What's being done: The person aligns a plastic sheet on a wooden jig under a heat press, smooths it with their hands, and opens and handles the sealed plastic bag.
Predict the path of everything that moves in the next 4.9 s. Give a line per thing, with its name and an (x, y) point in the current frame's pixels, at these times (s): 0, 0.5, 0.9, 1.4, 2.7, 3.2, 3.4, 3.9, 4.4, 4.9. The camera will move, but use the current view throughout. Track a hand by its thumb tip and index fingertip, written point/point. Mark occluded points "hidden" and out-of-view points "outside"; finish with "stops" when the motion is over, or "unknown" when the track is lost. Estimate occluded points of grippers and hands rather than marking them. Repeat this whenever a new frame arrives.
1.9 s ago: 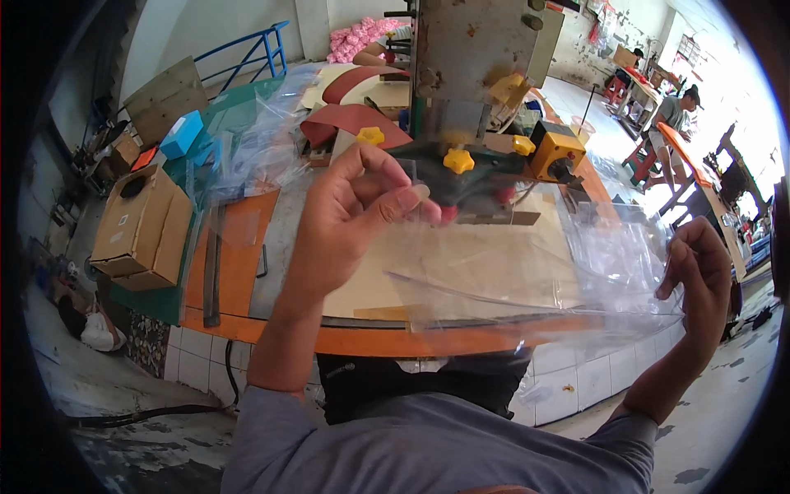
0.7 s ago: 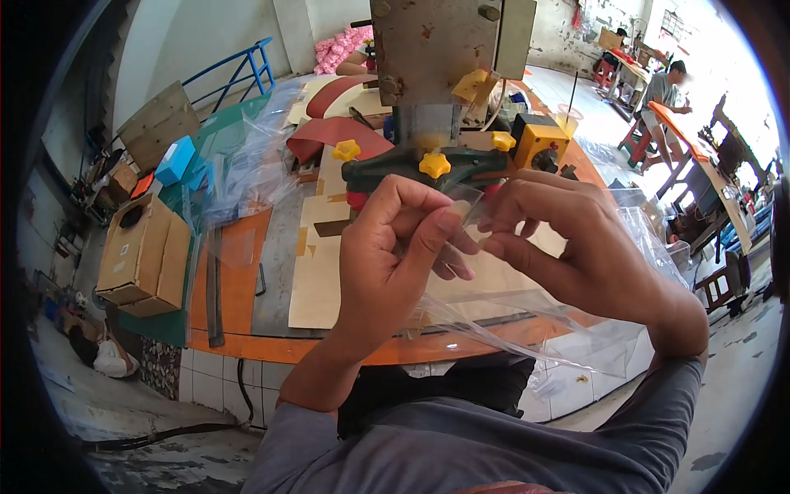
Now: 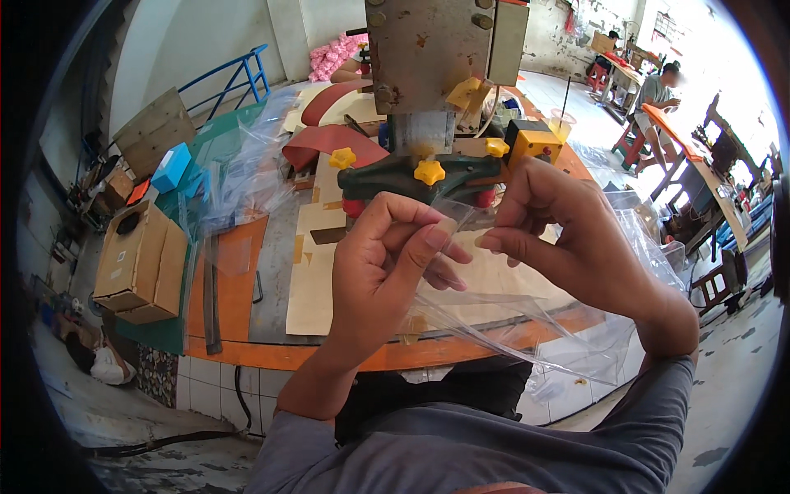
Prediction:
clear plastic bag: (509, 303) (509, 306) (502, 308) (458, 282) (442, 267) (444, 264) (443, 275) (451, 291) (480, 363) (441, 338)
left hand: (439, 224)/(435, 222) (441, 229)/(453, 224) (441, 235)/(452, 238) (329, 205)/(346, 208) (255, 235)/(267, 229) (273, 233)/(288, 233) (281, 234)/(293, 242) (300, 239)/(311, 252) (300, 302)/(312, 322) (360, 275)/(351, 282)
right hand: (493, 240)/(509, 224) (491, 236)/(497, 237) (492, 242)/(500, 230) (533, 272)/(533, 228) (559, 244)/(564, 202) (590, 212)/(584, 220) (598, 210)/(591, 225) (605, 212)/(597, 224) (633, 272)/(629, 290) (503, 250)/(509, 254)

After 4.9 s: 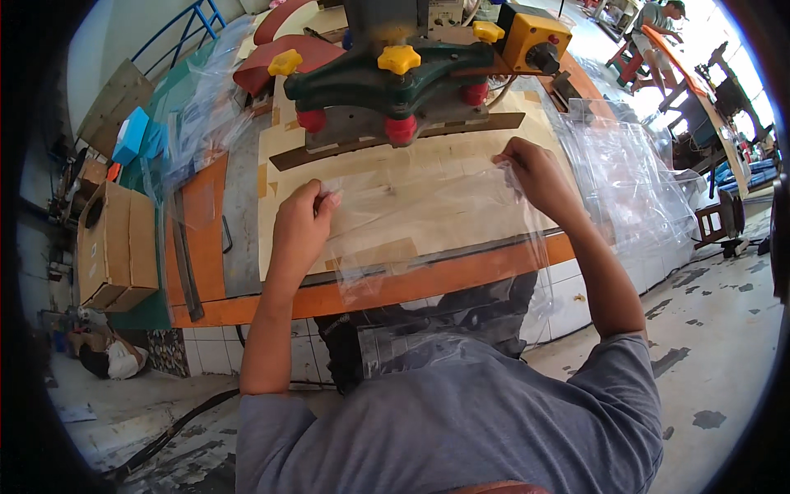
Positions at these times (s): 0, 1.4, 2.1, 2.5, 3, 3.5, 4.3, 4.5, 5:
clear plastic bag: (434, 262) (431, 250) (425, 251) (427, 250) (427, 249) (437, 232) stops
left hand: (335, 197)/(326, 206) (337, 199)/(318, 215) (335, 198)/(313, 215) (335, 196)/(309, 216) (342, 195)/(324, 209) (351, 173)/(335, 190) (343, 176)/(327, 192) stops
right hand: (501, 157)/(508, 161) (481, 172)/(491, 158) (486, 199)/(490, 176) (486, 205)/(491, 175) (492, 192)/(491, 160) (500, 170)/(499, 143) stops

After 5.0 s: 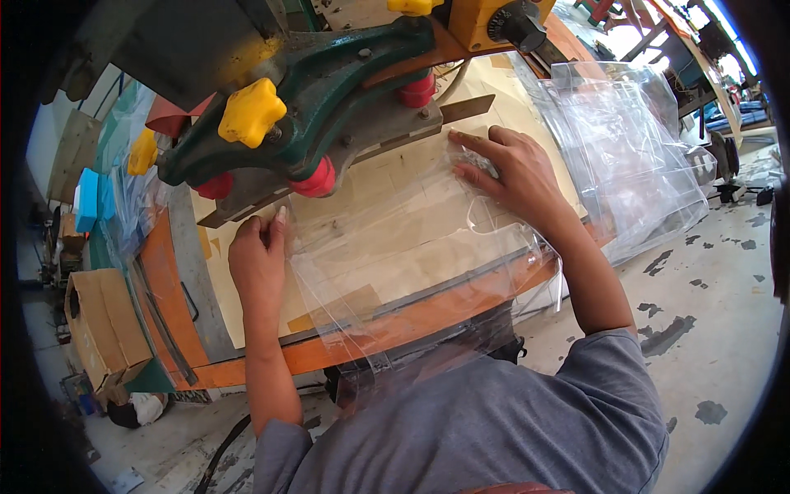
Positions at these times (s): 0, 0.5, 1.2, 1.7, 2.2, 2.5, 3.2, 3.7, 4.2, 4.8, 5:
left hand: (280, 215)/(270, 234) (280, 214)/(271, 233) (283, 215)/(275, 235) (291, 210)/(283, 232) (298, 208)/(284, 230) (296, 209)/(282, 231) (286, 213)/(277, 236) stops

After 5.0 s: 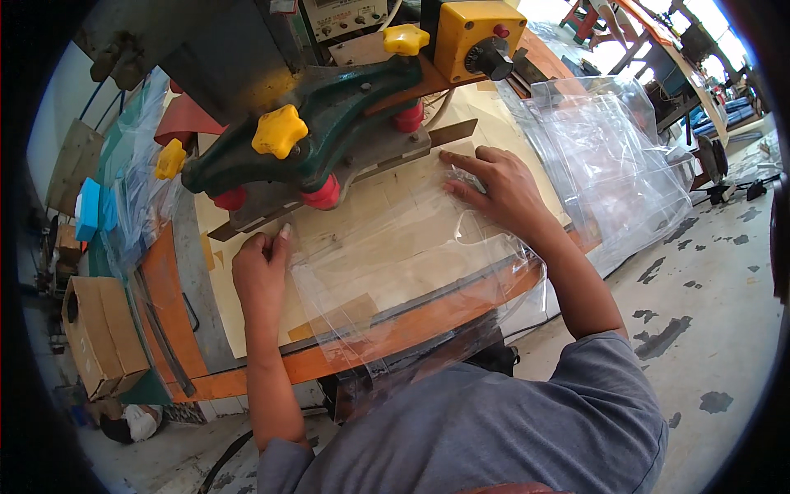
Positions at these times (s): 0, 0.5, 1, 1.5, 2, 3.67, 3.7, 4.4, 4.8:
left hand: (285, 229)/(272, 255) (285, 231)/(275, 256) (284, 230)/(274, 255) (288, 243)/(280, 262) (293, 252)/(284, 271) stops
right hand: (452, 185)/(449, 156) (451, 185)/(449, 156) (450, 184)/(449, 157) (457, 186)/(451, 167) (461, 199)/(451, 184) (460, 228)/(449, 180) stops

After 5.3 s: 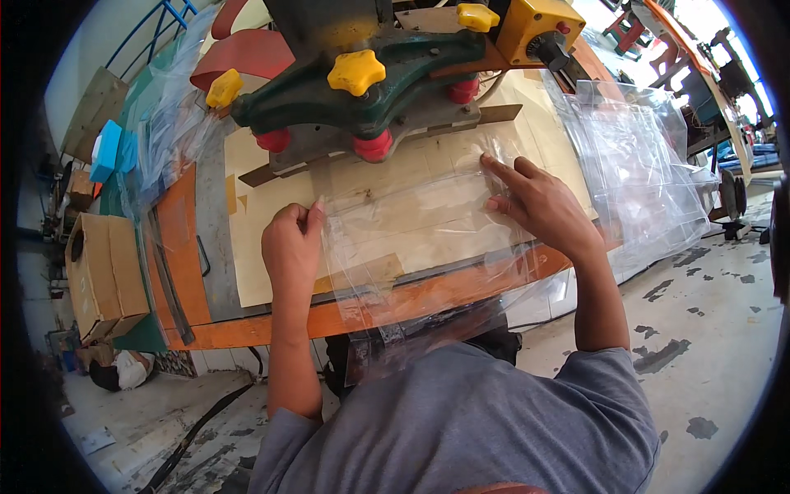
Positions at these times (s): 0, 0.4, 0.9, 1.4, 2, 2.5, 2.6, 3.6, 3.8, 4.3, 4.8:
clear plastic bag: (426, 249) (425, 247) (426, 248) (430, 247) (435, 249) (435, 247) (439, 254) (372, 125) (322, 139) (353, 120) (346, 134)
left hand: (319, 205)/(307, 227) (320, 205)/(307, 227) (319, 204)/(307, 228) (322, 202)/(310, 224) (325, 203)/(311, 226) (323, 202)/(309, 228) (323, 207)/(310, 232) (106, 156)/(109, 128) (55, 119)/(63, 100) (62, 119)/(79, 125) (79, 94)/(98, 111)
right hand: (493, 202)/(489, 155) (494, 202)/(489, 156) (493, 206)/(489, 160) (498, 188)/(494, 151) (498, 149)/(513, 149) (516, 150)/(525, 153) (521, 154)/(527, 156) (703, 45)/(686, 63) (670, 13)/outside unknown

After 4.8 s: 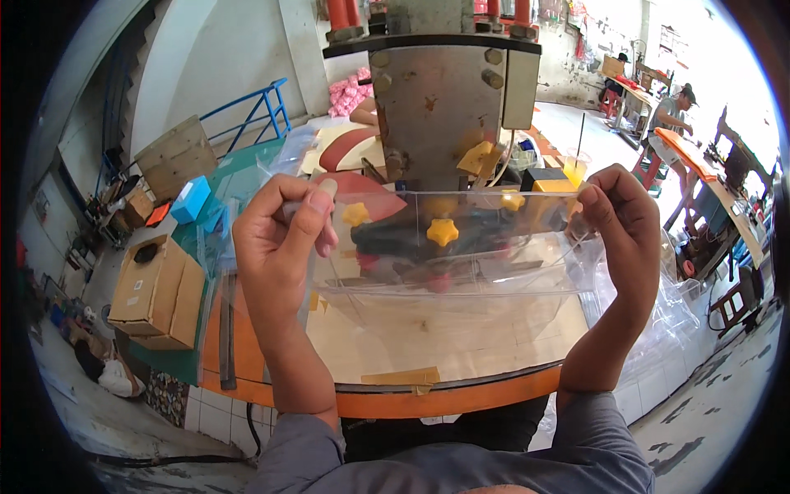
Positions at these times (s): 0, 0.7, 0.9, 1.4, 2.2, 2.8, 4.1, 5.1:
clear plastic bag: (451, 272) (451, 301) (453, 295) (472, 294) (480, 297) (478, 300) (446, 275) (424, 250)
left hand: (324, 191)/(324, 206) (423, 228)/(385, 172) (426, 229)/(387, 163) (448, 233)/(423, 181) (468, 246)/(464, 244) (463, 250)/(462, 244) (323, 186)/(346, 196) (210, 182)/(230, 178)
right hand: (586, 188)/(586, 199) (480, 263)/(492, 244) (498, 244)/(510, 238) (498, 235)/(501, 213) (485, 243)/(487, 221) (487, 243)/(485, 226) (525, 222)/(538, 216) (570, 205)/(570, 193)

